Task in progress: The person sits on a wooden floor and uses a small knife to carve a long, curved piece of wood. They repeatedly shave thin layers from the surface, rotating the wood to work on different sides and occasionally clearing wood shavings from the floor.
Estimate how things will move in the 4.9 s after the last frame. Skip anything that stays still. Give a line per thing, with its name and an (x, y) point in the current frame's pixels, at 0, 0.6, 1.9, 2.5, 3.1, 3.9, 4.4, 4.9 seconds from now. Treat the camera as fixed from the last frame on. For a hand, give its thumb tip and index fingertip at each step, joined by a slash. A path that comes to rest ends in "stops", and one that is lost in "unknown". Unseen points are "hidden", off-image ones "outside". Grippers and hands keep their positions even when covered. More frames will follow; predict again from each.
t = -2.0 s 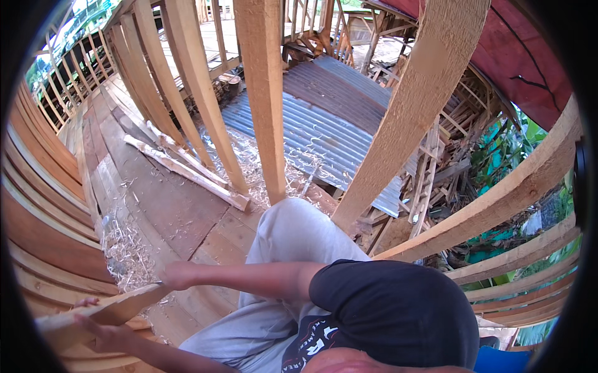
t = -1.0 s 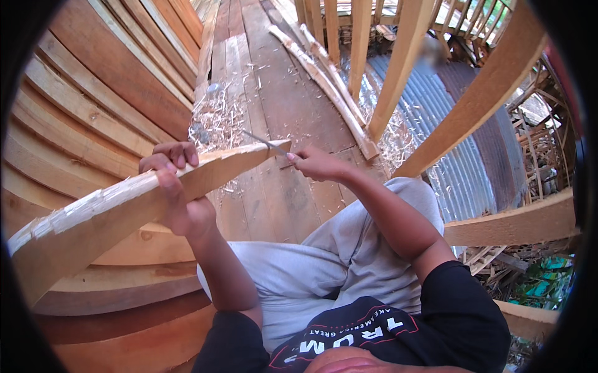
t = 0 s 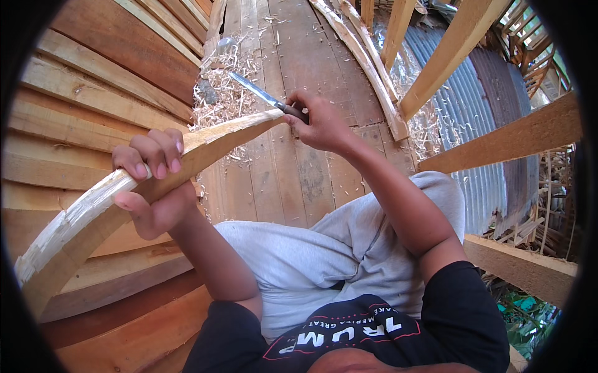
long carved wooden piece with pointed tip: (154, 175) (160, 174) (160, 198) (166, 208) (158, 201) (158, 206) (165, 197) (162, 203)
small knife with dark handle: (271, 100) (294, 89) (280, 120) (319, 107) (288, 114) (289, 115) (291, 105) (291, 112)
left hand: (119, 210)/(141, 173) (142, 215)/(166, 174) (168, 236)/(185, 195) (188, 244)/(193, 203) (189, 220)/(183, 196) stops
right hand: (290, 114)/(290, 110) (304, 108)/(306, 99) (298, 109)/(310, 127) (328, 107)/(337, 121) (301, 106)/(311, 126) (301, 105)/(309, 123) (305, 103)/(311, 122) (305, 101)/(314, 119)

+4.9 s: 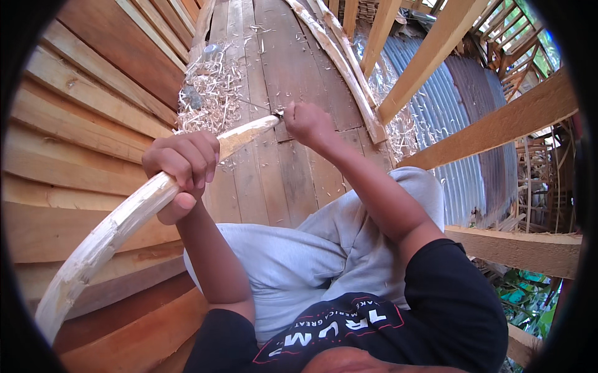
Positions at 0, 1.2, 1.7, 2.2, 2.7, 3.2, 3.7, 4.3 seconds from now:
long carved wooden piece with pointed tip: (161, 188) (161, 187) (160, 185) (164, 184) (136, 168) (116, 134) (113, 103) (102, 132)
small knife with dark handle: (275, 113) (292, 110) (286, 110) (281, 115) (273, 119) (285, 129) (296, 139) (281, 119)
left hand: (192, 202)/(183, 182) (196, 205)/(185, 186) (192, 199)/(182, 180) (192, 197)/(184, 177) (173, 173)/(172, 153) (172, 125)/(170, 119) (147, 94)/(134, 102) (153, 106)/(133, 102)
right hand: (289, 103)/(296, 120) (299, 109)/(307, 123) (297, 112)/(300, 123) (289, 115)/(294, 124) (284, 111)/(288, 126) (286, 114)/(287, 116) (290, 104)/(301, 125) (284, 117)/(289, 137)

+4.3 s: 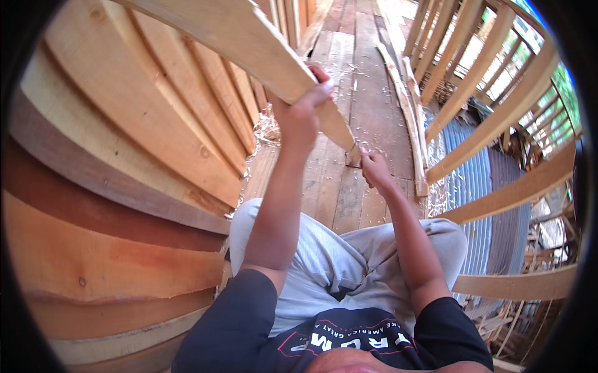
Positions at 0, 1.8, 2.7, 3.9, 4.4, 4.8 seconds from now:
long carved wooden piece with pointed tip: (276, 70) (308, 104) (306, 108) (277, 117) (290, 122) (288, 124)
small knife with dark handle: (360, 148) (349, 147) (334, 143) (331, 141) (331, 143) (339, 138)
left hand: (330, 83)/(319, 71) (301, 106)/(303, 91) (299, 117)/(302, 101) (294, 121)/(295, 109) (300, 138)/(300, 121) (306, 144)/(301, 126)
right hand: (363, 148)/(359, 165) (355, 147)/(355, 160) (356, 142)/(353, 159) (346, 148)/(342, 157) (349, 146)/(347, 157) (358, 144)/(354, 157)

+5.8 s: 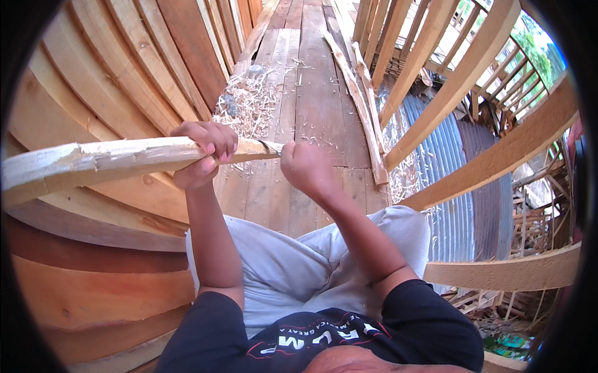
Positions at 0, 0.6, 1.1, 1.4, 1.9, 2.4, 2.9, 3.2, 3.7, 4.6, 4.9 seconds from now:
long carved wooden piece with pointed tip: (154, 157) (150, 148) (159, 129) (213, 94) (197, 101) (198, 104) (188, 115) (188, 116) (209, 112) (190, 118) (189, 118)
small knife with dark handle: (272, 147) (281, 142) (289, 133) (314, 162) (271, 148) (273, 140) (268, 148) (267, 148) (296, 155) (259, 142) (262, 144)
left hand: (209, 164)/(206, 150) (211, 163)/(217, 116) (240, 135)/(203, 84) (250, 119)/(220, 58) (217, 80)/(202, 83) (194, 74)/(176, 84) (179, 85)/(173, 98) (182, 86)/(178, 98) (193, 83)/(193, 98) (179, 93)/(177, 99) (207, 92)/(197, 100)
right hand: (292, 144)/(296, 159) (302, 139)/(304, 153) (311, 135)/(310, 151) (316, 166)/(316, 170) (287, 153)/(288, 164) (287, 144)/(285, 164) (282, 147)/(280, 165) (283, 146)/(282, 163) (296, 159)/(296, 169) (278, 145)/(278, 164) (283, 145)/(280, 163)

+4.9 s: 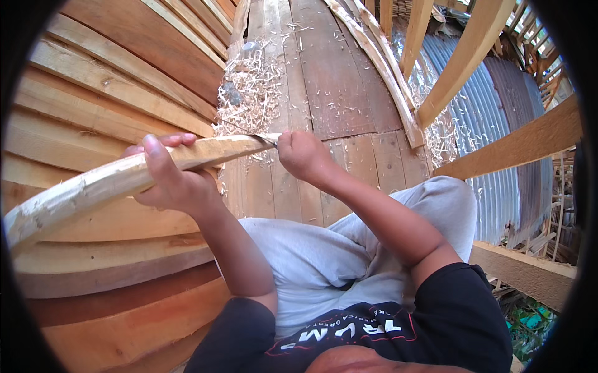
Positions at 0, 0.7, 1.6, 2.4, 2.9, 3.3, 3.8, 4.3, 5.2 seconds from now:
long carved wooden piece with pointed tip: (145, 170) (134, 179) (132, 191) (146, 187) (148, 188) (140, 191) (147, 179) (152, 192) (146, 198)
small knife with dark handle: (262, 139) (267, 133) (281, 142) (312, 137) (264, 150) (259, 149) (280, 136) (269, 149) (284, 142)
left hand: (149, 134)/(149, 143) (180, 133)/(169, 144) (164, 155)/(157, 159) (175, 155)/(163, 155) (143, 166)/(139, 164) (140, 166)/(145, 165) (142, 158)/(141, 158) (148, 167)/(145, 162) (152, 170)/(149, 170)
right hand: (284, 135)/(289, 152) (294, 131)/(296, 146) (295, 139)/(302, 154) (316, 145)/(318, 147) (286, 140)/(297, 158) (285, 139)/(292, 153) (290, 137)/(295, 151) (293, 142)/(299, 155) (302, 140)/(304, 148)

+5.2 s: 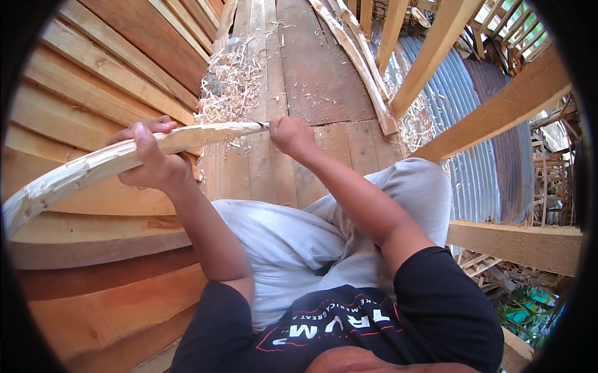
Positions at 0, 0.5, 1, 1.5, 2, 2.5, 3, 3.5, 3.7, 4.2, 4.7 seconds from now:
long carved wooden piece with pointed tip: (131, 154) (120, 153) (114, 167) (117, 161) (132, 153) (130, 154) (113, 181) (110, 196) (111, 188) (119, 176) (129, 172)
small knife with dark handle: (263, 125) (274, 131) (241, 139) (252, 135) (277, 132) (251, 133) (299, 97) (350, 99) (355, 105) stops
left hand: (140, 126)/(137, 129) (134, 124)/(136, 129) (116, 137)/(121, 140) (113, 138)/(120, 142) (117, 135)/(118, 137) (106, 138)/(114, 143) (99, 157)/(97, 163) (87, 185)/(86, 190) (88, 177)/(86, 179) (92, 167)/(95, 169) (85, 173)/(94, 173)
right hand: (280, 124)/(282, 132) (277, 140)/(280, 144) (261, 132)/(268, 149) (264, 133)/(273, 142) (277, 139)/(284, 144) (267, 128)/(274, 142) (309, 103)/(314, 113) (351, 111)/(361, 105) (328, 110)/(337, 99) (298, 96)/(318, 88) (301, 93)/(319, 83)

